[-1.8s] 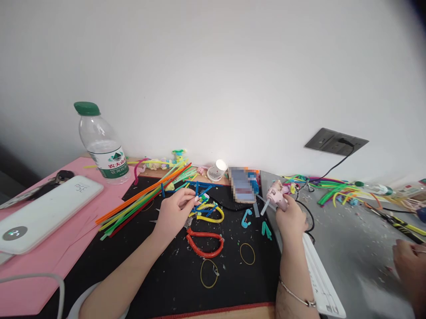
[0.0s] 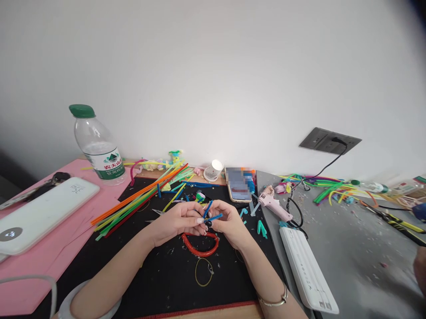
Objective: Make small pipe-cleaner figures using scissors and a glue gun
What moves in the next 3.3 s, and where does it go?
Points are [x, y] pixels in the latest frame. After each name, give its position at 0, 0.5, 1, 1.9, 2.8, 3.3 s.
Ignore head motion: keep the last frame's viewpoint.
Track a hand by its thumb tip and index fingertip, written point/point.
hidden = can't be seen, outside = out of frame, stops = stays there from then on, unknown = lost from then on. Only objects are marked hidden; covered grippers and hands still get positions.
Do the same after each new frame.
right hand: [206, 224]/[211, 214] [207, 221]/[208, 210] [211, 221]/[211, 208] [210, 213]/[211, 208] stops

